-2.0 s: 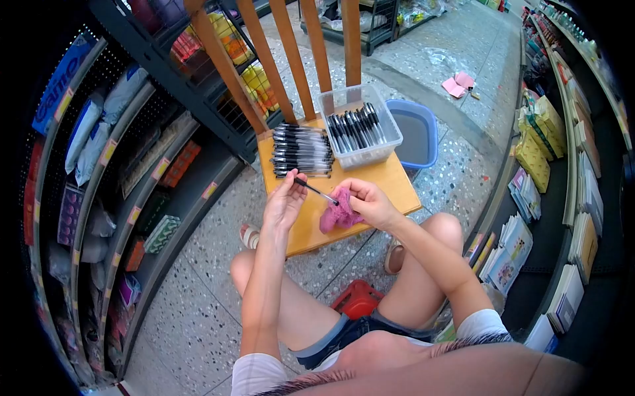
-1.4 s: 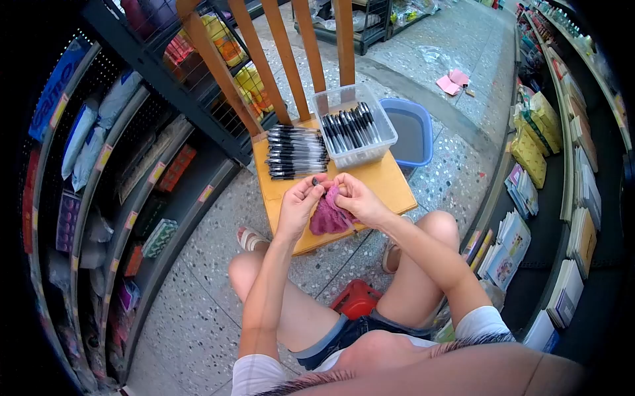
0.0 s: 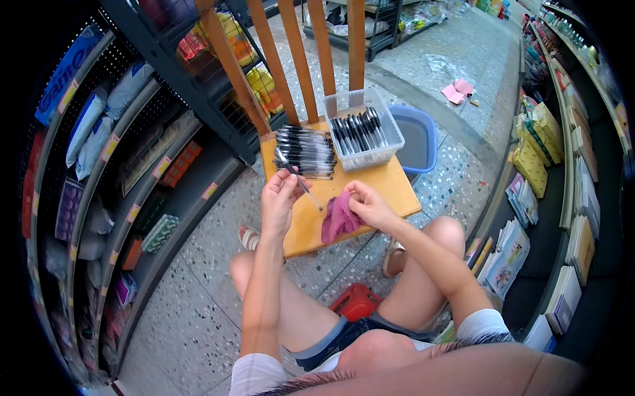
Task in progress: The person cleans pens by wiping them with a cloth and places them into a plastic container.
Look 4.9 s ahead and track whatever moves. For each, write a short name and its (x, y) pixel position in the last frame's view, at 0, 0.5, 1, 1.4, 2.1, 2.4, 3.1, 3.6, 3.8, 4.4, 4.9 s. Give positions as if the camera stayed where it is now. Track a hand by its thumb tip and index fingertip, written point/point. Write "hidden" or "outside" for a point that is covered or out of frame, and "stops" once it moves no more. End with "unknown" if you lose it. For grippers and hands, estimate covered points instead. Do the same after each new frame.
pink cloth: (339, 218) (354, 204) (350, 200) (350, 201) (345, 208) (354, 202) stops
black and clear pen: (299, 182) (342, 215) (341, 208) (342, 206) (336, 184) (341, 178) (358, 138) (363, 124) (361, 128) hidden hidden
left hand: (296, 177)/(299, 171) (344, 212)/(344, 207) (341, 210)/(343, 206) (341, 206)/(344, 203) (330, 179)/(334, 174) (334, 177)/(336, 171) (341, 116)/(339, 108) (360, 99)/(358, 96) (363, 106)/(361, 104) (364, 110)/(362, 111) (363, 106)/(363, 110)
right hand: (345, 203)/(343, 196) (348, 188)/(347, 177) (349, 183)/(344, 175) (350, 186)/(344, 175) (361, 194)/(359, 182) (361, 208)/(356, 202) (377, 169)/(374, 161) (393, 140)/(393, 136) (394, 142)/(393, 137) stops

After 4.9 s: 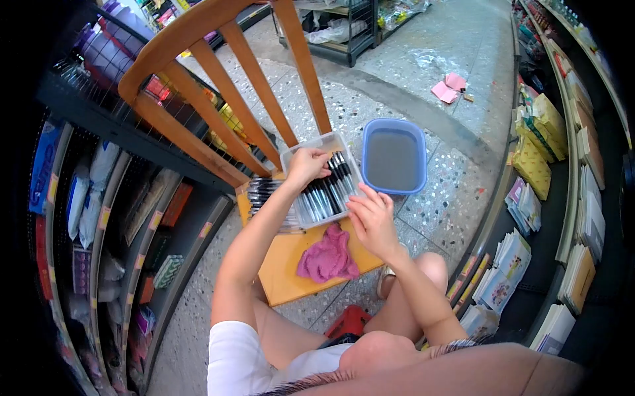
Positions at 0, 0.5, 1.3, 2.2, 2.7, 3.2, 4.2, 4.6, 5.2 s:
pink cloth: (327, 256) (327, 256) (327, 256) (309, 268) (321, 277) (296, 267) (301, 272) stops
black and clear pen: hidden hidden (272, 252) (272, 268) (286, 274) (303, 287) stops
left hand: (327, 155)/(328, 157) (247, 222)/(252, 217) (254, 263)/(258, 256) (265, 260)/(272, 258) (285, 269)/(289, 266) (305, 275)/(307, 273) (305, 281)/(305, 276) (303, 281)/(297, 277) (305, 279)/(305, 274)
right hand: (355, 214)/(352, 207) (298, 255)/(295, 251) (299, 245)/(297, 243) (314, 283)/(306, 268) (314, 265)/(322, 262) (309, 273)/(299, 257) (309, 267)/(304, 255) (303, 270)/(302, 259) (307, 265)/(303, 256)

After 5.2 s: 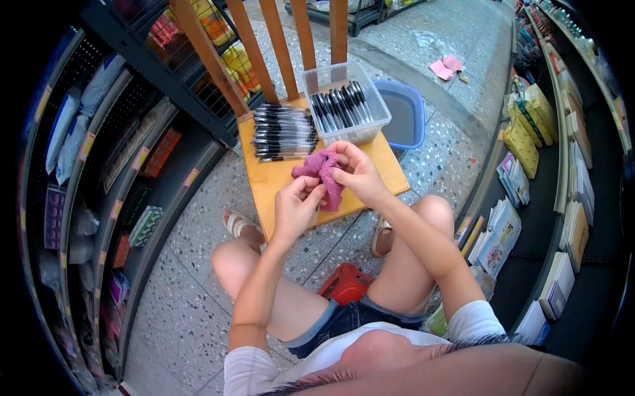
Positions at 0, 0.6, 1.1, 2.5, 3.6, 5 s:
pink cloth: (321, 175) (328, 171) (324, 178) (321, 187) (317, 202) (314, 203)
black and clear pen: (319, 193) (329, 181) (324, 160) (321, 175) (301, 181) (276, 172)
left hand: (325, 187)/(324, 184) (328, 197)/(329, 191) (322, 187)/(321, 183) (297, 174)/(301, 174) (299, 175)/(302, 177) (257, 162)/(261, 163)
right hand: (333, 164)/(329, 153) (338, 152)/(335, 144) (328, 165)/(327, 152) (322, 177)/(318, 168) (312, 190)/(303, 185) (318, 192)/(309, 185)

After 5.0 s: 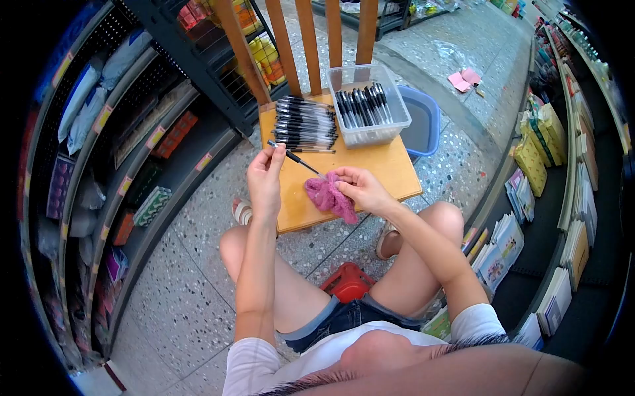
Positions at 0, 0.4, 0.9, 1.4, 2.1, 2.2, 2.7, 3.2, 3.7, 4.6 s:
black and clear pen: (298, 160) (299, 159) (307, 167) (308, 168) (321, 139) (329, 124) (384, 85) (387, 104) hidden hidden
left hand: (280, 148)/(284, 150) (278, 149)/(284, 150) (284, 154)/(285, 143) (285, 150)/(279, 135) (297, 117)/(290, 102) (307, 101)/(300, 87) (366, 63)/(362, 57) (384, 84)/(378, 79) (385, 84)/(380, 80) (303, 153)/(303, 147)
right hand: (336, 185)/(327, 177) (342, 178)/(338, 174) (342, 187)/(337, 183) (353, 183)/(344, 175) (354, 172)/(348, 163) (360, 163)/(353, 155) (407, 115)/(408, 108) (412, 114)/(413, 107) (413, 118)/(412, 110) (329, 188)/(332, 181)

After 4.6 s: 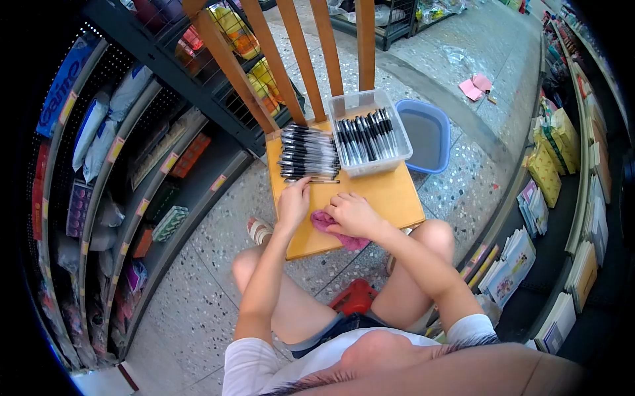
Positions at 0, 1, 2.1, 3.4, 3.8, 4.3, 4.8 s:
pink cloth: (339, 229) (359, 216) (357, 215) (359, 211) (359, 211) (362, 209) (355, 213)
black and clear pen: (312, 181) (300, 209) (344, 218) (345, 221) (349, 221) (356, 207) (355, 189)
left hand: (307, 187)/(307, 179) (298, 211)/(292, 204) (342, 224)/(342, 213) (344, 224)/(349, 214) (349, 222)/(353, 213) (349, 228)/(350, 224) (347, 222)/(348, 217)
right hand: (330, 223)/(334, 215) (369, 205)/(363, 194) (354, 204)/(352, 195) (356, 203)/(350, 189) (355, 202)/(351, 191) (363, 192)/(359, 186) (355, 204)/(348, 190)

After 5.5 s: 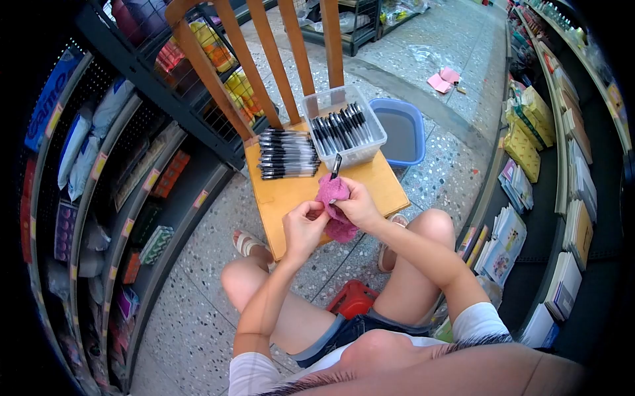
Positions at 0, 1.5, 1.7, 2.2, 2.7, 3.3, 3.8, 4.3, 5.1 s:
pink cloth: (336, 208) (321, 219) (320, 220) (319, 221) (319, 222) (317, 225) (315, 225) (320, 226) (326, 216)
black and clear pen: (332, 181) (310, 202) (306, 202) (301, 201) (294, 199) (284, 198) (280, 200) (287, 199) (308, 214)
left hand: (328, 209)/(325, 208) (297, 188)/(304, 183) (294, 187)/(298, 182) (286, 185)/(286, 181) (275, 183)/(281, 174) (260, 181)/(264, 175) (255, 182)/(255, 180) (256, 183)/(262, 178) (284, 190)/(290, 184)
right hand: (330, 195)/(326, 186) (318, 217)/(308, 217) (315, 218)/(306, 217) (313, 219)/(304, 219) (315, 223)/(305, 222) (314, 227)/(306, 224) (314, 228)/(310, 227) (316, 224)/(310, 225) (322, 211)/(312, 210)

